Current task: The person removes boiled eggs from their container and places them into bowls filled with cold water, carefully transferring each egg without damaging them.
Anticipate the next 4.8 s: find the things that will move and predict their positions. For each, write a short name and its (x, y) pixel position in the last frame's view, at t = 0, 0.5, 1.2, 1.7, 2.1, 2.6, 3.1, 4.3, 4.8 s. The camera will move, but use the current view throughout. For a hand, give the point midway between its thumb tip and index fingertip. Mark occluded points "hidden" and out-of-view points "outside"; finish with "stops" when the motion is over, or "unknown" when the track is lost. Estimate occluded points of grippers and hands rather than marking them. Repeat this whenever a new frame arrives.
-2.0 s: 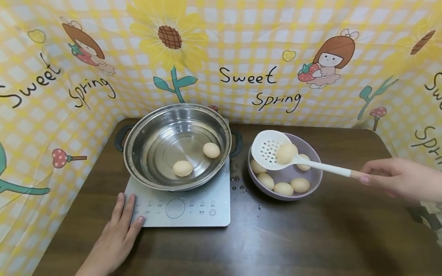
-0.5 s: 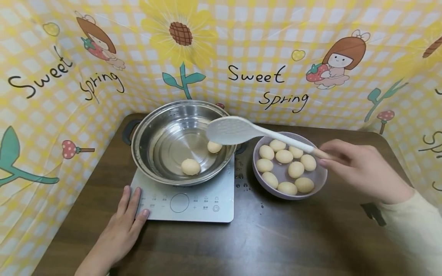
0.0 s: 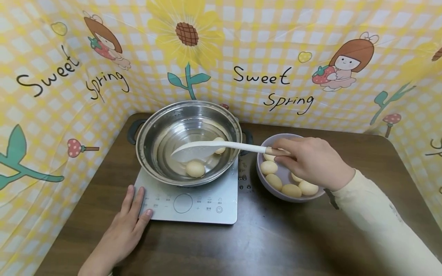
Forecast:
white slotted spoon with wooden handle end: (224, 144) (224, 152) (226, 160) (228, 159) (253, 155) (290, 156) (320, 164) (275, 129) (235, 133)
beige boiled egg: (195, 169) (198, 175) (191, 171) (194, 162) (215, 153) (254, 149) (287, 153) (286, 172) (286, 172)
right hand: (265, 156) (268, 163) (266, 167) (273, 166) (299, 165) (339, 169) (368, 184) (318, 154) (274, 146)

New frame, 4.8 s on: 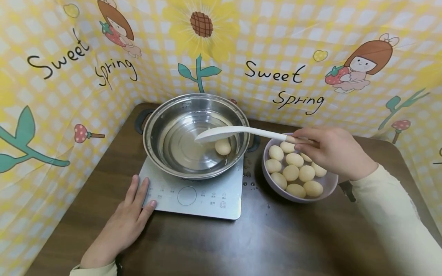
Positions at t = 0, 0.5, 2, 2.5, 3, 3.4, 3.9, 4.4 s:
white slotted spoon with wooden handle end: (244, 130) (239, 148) (265, 147) (313, 155) (347, 153) (358, 145) (347, 155) (338, 161)
beige boiled egg: (222, 146) (208, 166) (249, 142) (297, 146) (329, 150) (311, 158) stops
right hand: (284, 144) (281, 157) (312, 160) (361, 177) (390, 185) (398, 183) (391, 190) (380, 195)

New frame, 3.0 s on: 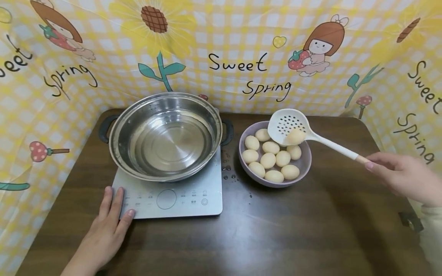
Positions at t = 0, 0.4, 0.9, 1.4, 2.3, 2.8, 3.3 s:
white slotted spoon with wooden handle end: (315, 136) (324, 127) (314, 138) (308, 145) (314, 133) (343, 141) (334, 152)
beige boiled egg: (296, 136) (281, 145) stops
right hand: (355, 162) (361, 159) (355, 166) (347, 172) (347, 173) (356, 170) (337, 179)

